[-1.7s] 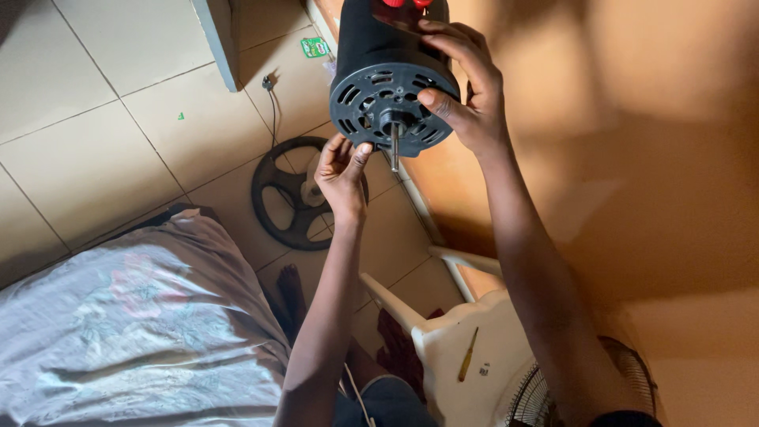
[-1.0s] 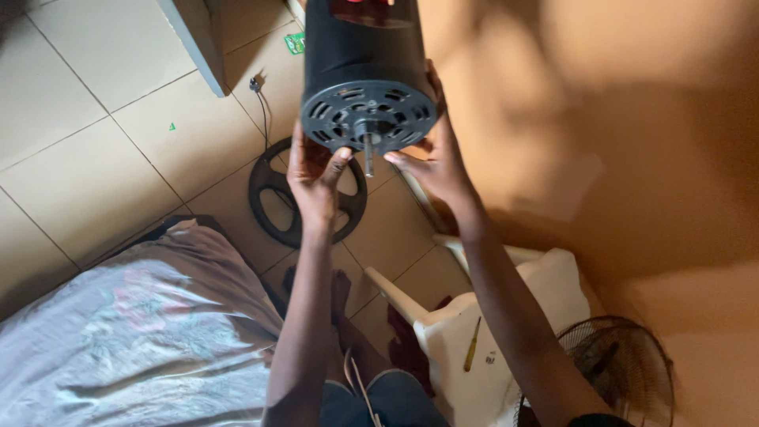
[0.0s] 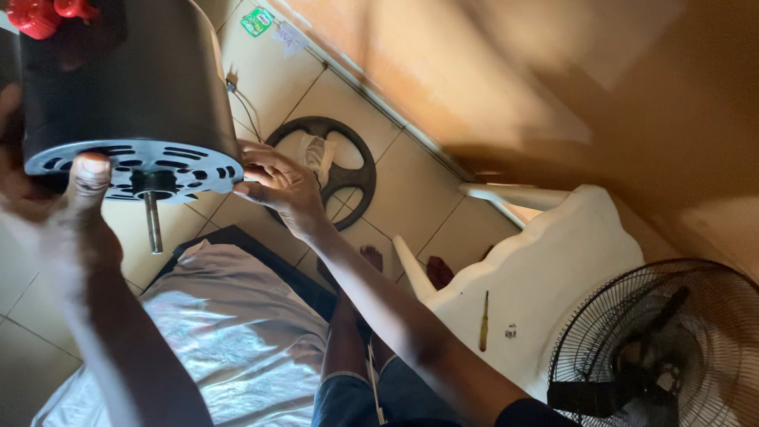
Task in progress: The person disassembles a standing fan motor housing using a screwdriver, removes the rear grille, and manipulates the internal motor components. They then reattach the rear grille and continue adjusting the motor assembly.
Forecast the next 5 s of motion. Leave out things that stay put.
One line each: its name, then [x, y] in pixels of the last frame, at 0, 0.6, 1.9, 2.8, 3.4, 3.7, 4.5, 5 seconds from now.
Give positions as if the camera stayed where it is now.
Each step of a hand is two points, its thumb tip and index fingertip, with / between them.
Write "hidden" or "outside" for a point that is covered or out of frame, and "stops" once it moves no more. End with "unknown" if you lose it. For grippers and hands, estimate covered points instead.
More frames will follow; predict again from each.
black fan motor housing with vented cover: [130, 119] [174, 137] [169, 129] [183, 138] [200, 126] stops
left hand: [105, 175]/[27, 115] [68, 206]/[108, 122] [76, 195]/[85, 130] [122, 195]/[148, 132] [130, 185]/[153, 126] [119, 192]/[123, 132] [123, 189]/[142, 125] [141, 176]/[159, 123]
right hand: [244, 191]/[240, 161] [244, 208]/[262, 84] [239, 73]/[203, 61] [217, 83]/[202, 78] [248, 62]/[220, 55] [253, 63]/[225, 50] [253, 63]/[227, 50] [248, 70]/[219, 57]

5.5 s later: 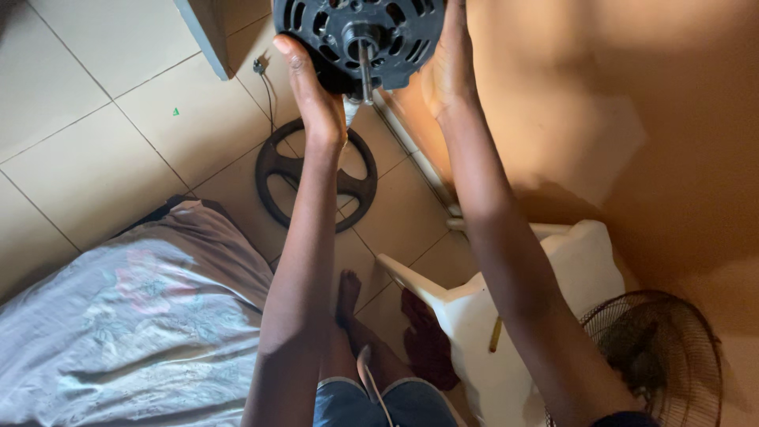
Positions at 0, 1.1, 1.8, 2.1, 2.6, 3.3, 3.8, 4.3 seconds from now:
black fan motor housing with vented cover: [359, 31] hidden [350, 31] [344, 34] [347, 33] [350, 32] stops
left hand: [281, 58]/[299, 15] [347, 80]/[358, 44] [284, 34]/outside [289, 33]/outside [307, 34]/outside [314, 32]/outside [331, 33]/outside [319, 29]/outside
right hand: outside [519, 337]/[526, 330] [499, 227]/[501, 218] [411, 48]/[414, 41] [374, 10]/[384, 7] [373, 8]/outside outside outside

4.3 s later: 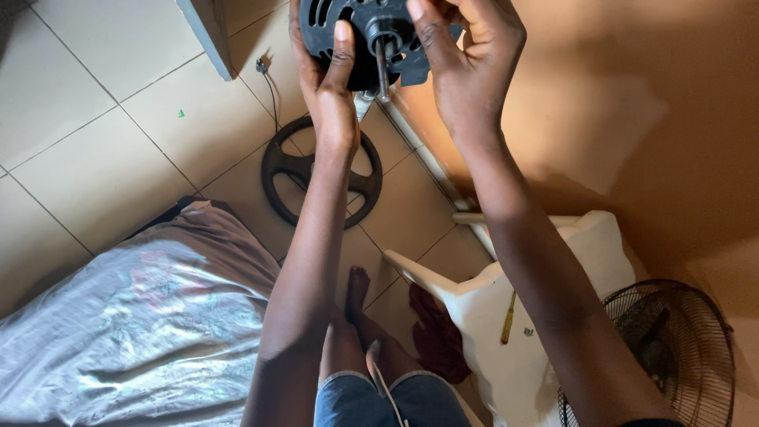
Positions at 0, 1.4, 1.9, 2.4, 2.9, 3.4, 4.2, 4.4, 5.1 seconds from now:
black fan motor housing with vented cover: [372, 31] [369, 30] [364, 27] [365, 25] [364, 23] [360, 24] [351, 25] stops
small metal screw: hidden hidden [380, 2] [377, 3] [379, 0] [374, 3] outside outside outside
left hand: [341, 34]/outside [332, 27]/outside [336, 30]/outside [340, 27]/outside [344, 27]/outside [339, 31]/outside [359, 15]/outside [341, 12]/outside [343, 19]/outside
right hand: outside outside/[450, 13] [394, 4]/outside [386, 2]/outside [391, 2]/[391, 0] [384, 9]/[390, 7] [389, 3]/outside [381, 1]/outside outside

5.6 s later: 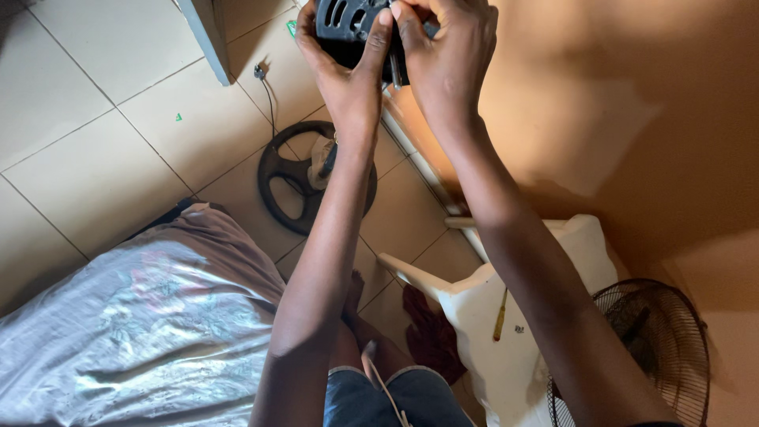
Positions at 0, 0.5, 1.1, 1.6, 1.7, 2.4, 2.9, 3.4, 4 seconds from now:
black fan motor housing with vented cover: [362, 28] [362, 30] [359, 32] [367, 72] [362, 56] [379, 42] [383, 47] stops
yellow screwdriver: [499, 316] [499, 316] [499, 316] [503, 319] [503, 314] [460, 58] [465, 54] [462, 55] [437, 47]
left hand: [380, 23]/outside [375, 24]/[311, 1] [362, 27]/[285, 9] [351, 53]/[290, 32] [355, 43]/[284, 30] [378, 29]/[309, 15] [369, 35]/[315, 12] [375, 32]/[319, 13] [376, 32]/[325, 15]
right hand: [397, 1]/[406, 5] [412, 23]/[404, 0] [549, 160]/[553, 149] [500, 330]/[505, 335] [499, 320]/[503, 325] [450, 64]/[458, 44] [462, 57]/[466, 31] [460, 63]/[464, 43] [440, 57]/[449, 49]

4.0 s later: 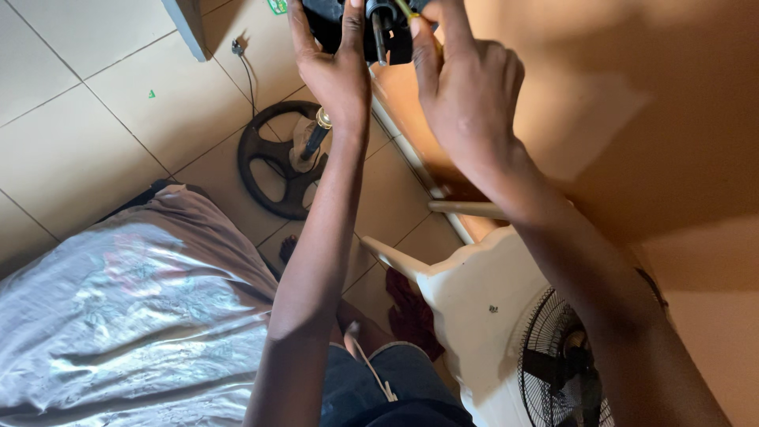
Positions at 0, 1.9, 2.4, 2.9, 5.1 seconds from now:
right hand: [418, 30]/[428, 21] outside [399, 17]/[406, 4] [400, 20]/outside unknown

